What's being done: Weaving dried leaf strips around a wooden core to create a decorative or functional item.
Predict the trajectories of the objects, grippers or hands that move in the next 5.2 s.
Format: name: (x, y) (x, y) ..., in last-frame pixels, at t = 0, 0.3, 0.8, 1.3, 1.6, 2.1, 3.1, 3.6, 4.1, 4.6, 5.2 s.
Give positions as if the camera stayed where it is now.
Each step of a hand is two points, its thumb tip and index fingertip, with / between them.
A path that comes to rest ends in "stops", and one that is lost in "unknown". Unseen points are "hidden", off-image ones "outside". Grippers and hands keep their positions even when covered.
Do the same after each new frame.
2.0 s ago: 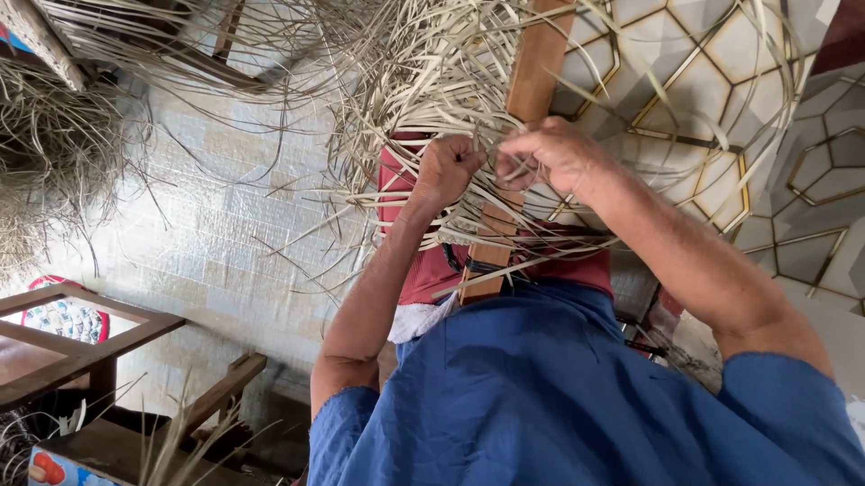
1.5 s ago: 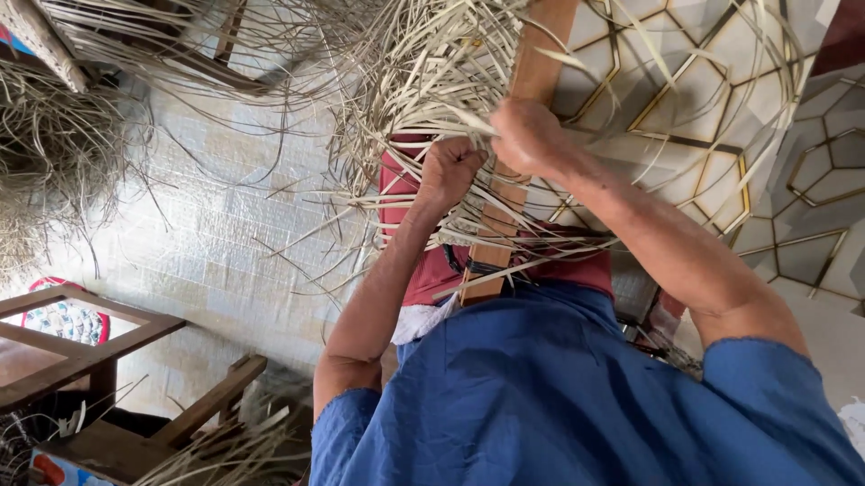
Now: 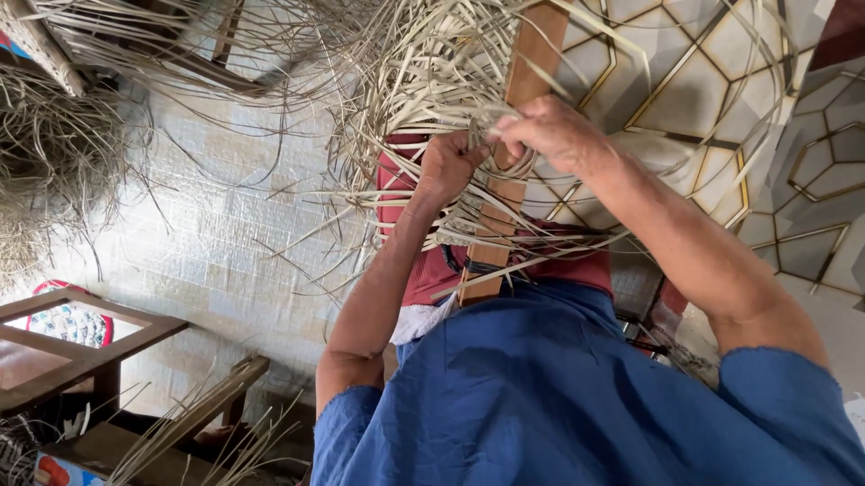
long wooden slat: (530, 84) (516, 153) (515, 158) (523, 104) (518, 132) (517, 141) (520, 136) (523, 104) (523, 109) (525, 95) (528, 89)
woven dried leaf strips: (446, 100) (444, 98) (445, 97) (446, 96) (447, 97) (450, 97) (463, 106) (445, 98) (454, 98) (440, 99) (446, 95)
left hand: (488, 150)/(483, 159) (499, 148)/(494, 151) (488, 147)/(472, 154) (490, 142)/(487, 151) (495, 140)/(486, 152) (491, 142)/(487, 150) (416, 55)/(423, 62) (475, 133)/(466, 163) (419, 38)/(419, 44) (470, 169)/(475, 161) (476, 165)/(486, 150)
right hand: (498, 142)/(504, 150) (483, 121)/(486, 123) (487, 130)/(493, 130) (505, 153)/(516, 154) (543, 133)/(556, 134) (589, 152)/(594, 144) (528, 196)/(541, 202) (506, 153)/(497, 141) (502, 155)/(501, 151) (487, 139)/(493, 151) (492, 146)/(493, 144)

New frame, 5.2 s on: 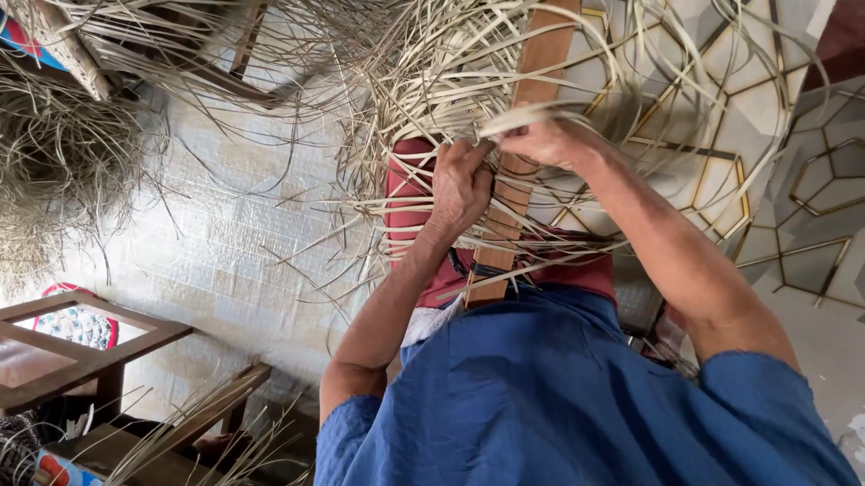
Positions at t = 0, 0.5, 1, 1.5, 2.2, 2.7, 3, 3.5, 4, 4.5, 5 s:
long wooden slat: (532, 97) (534, 104) (535, 95) (521, 156) (519, 156) (520, 158) (514, 175) (516, 172) (527, 123) stops
left hand: (482, 170)/(491, 155) (514, 187)/(510, 165) (50, 210)/outside (450, 132)/(455, 107) (388, 134)/(369, 118) (469, 164)/(471, 168) (472, 170)/(474, 171) (475, 167)/(479, 165) stops
right hand: (497, 151)/(498, 150) (499, 161)/(496, 147) (494, 166)/(492, 164) (491, 132)/(480, 109) (465, 131)/(463, 128) (462, 117)/(466, 115) (476, 151)/(477, 150) (476, 121)/(476, 131) (487, 191)/(500, 189) (498, 180)/(502, 177) (500, 181)/(509, 185)

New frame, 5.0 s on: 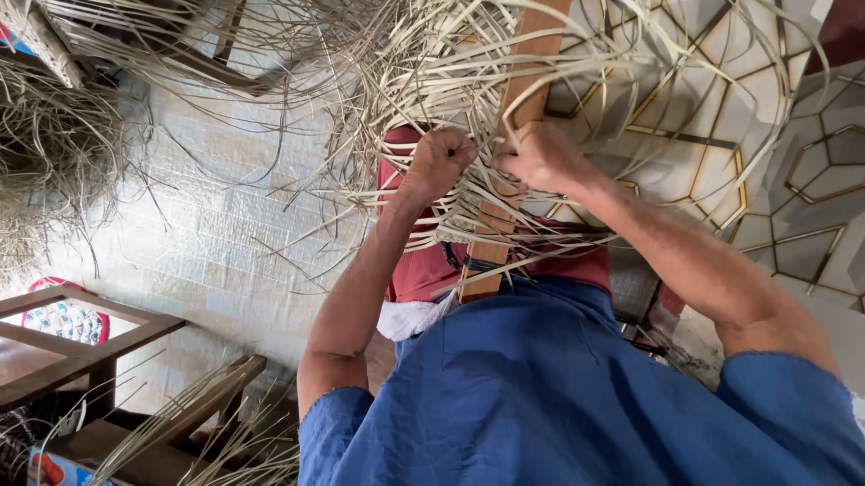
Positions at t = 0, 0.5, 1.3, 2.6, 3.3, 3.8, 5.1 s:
long wooden slat: (523, 105) (524, 107) (533, 86) (519, 144) (528, 89) (527, 90) (511, 150)
left hand: (475, 151)/(478, 154) (475, 153)/(477, 155) (474, 148)/(478, 160) (474, 149)/(460, 155) (488, 136)/(475, 156) (489, 144)/(477, 154) (489, 138)/(478, 147)
right hand: (494, 170)/(504, 174) (486, 163)/(492, 163) (489, 139)/(493, 139) (493, 98)/(505, 99) (490, 144)/(501, 144) (508, 155)/(537, 140) (508, 113)/(507, 122)

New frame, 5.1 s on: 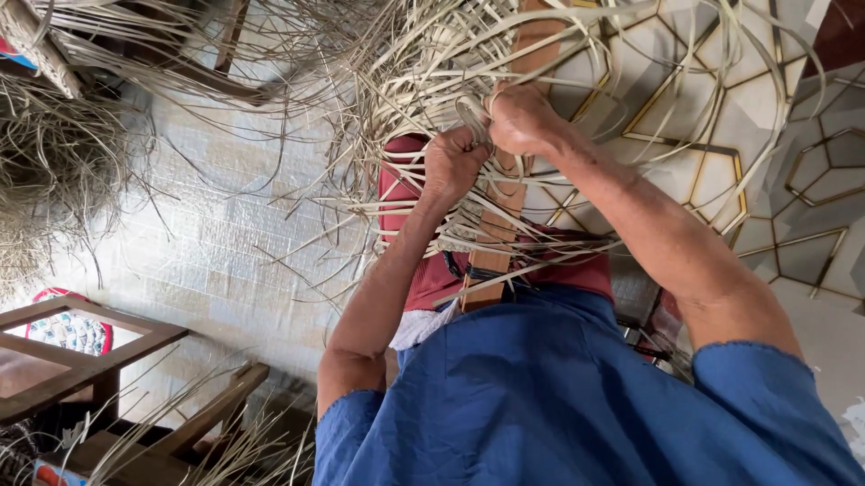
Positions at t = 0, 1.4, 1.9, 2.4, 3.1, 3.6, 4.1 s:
long wooden slat: (510, 162) (520, 139) (533, 120) (534, 118) (540, 135) (540, 135) (512, 174)
woven dried leaf strips: (443, 97) (448, 99) (457, 97) (455, 101) (464, 105) (464, 105) (447, 142)
left hand: (488, 149)/(477, 158) (496, 144)/(492, 148) (493, 137)/(487, 157) outside/(388, 10) (406, 117)/(401, 106) (450, 137)/(460, 141) (479, 279)/(465, 268)

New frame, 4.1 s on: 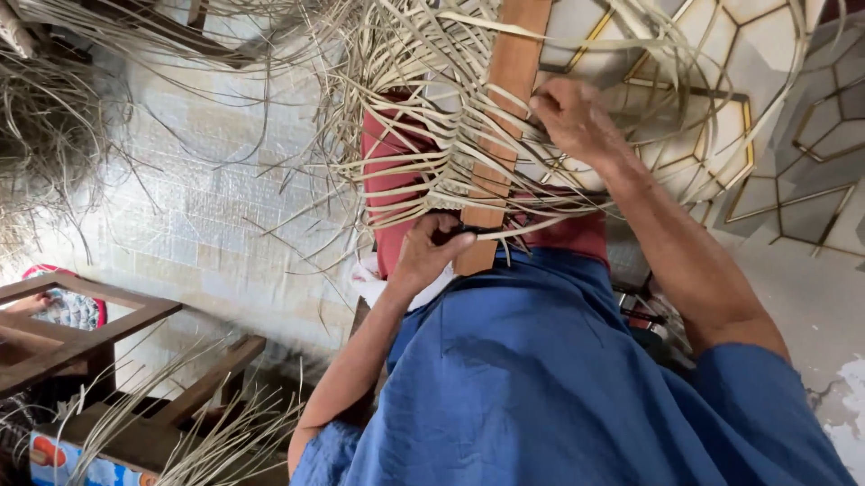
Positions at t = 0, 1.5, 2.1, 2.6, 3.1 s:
long wooden slat: (504, 119) (481, 161) (456, 165) (481, 189) (478, 187)
woven dried leaf strips: (435, 89) (415, 123) (396, 128) (425, 123) (426, 119)
left hand: (470, 236)/(457, 226) (445, 250)/(443, 235) (427, 262)/(401, 254) (434, 300)/(407, 251) (368, 350)/(349, 347)
right hand: (532, 98)/(540, 123) (545, 126)/(534, 133) (482, 282)/(477, 277) (493, 156)/(485, 147) (476, 150)/(477, 146)

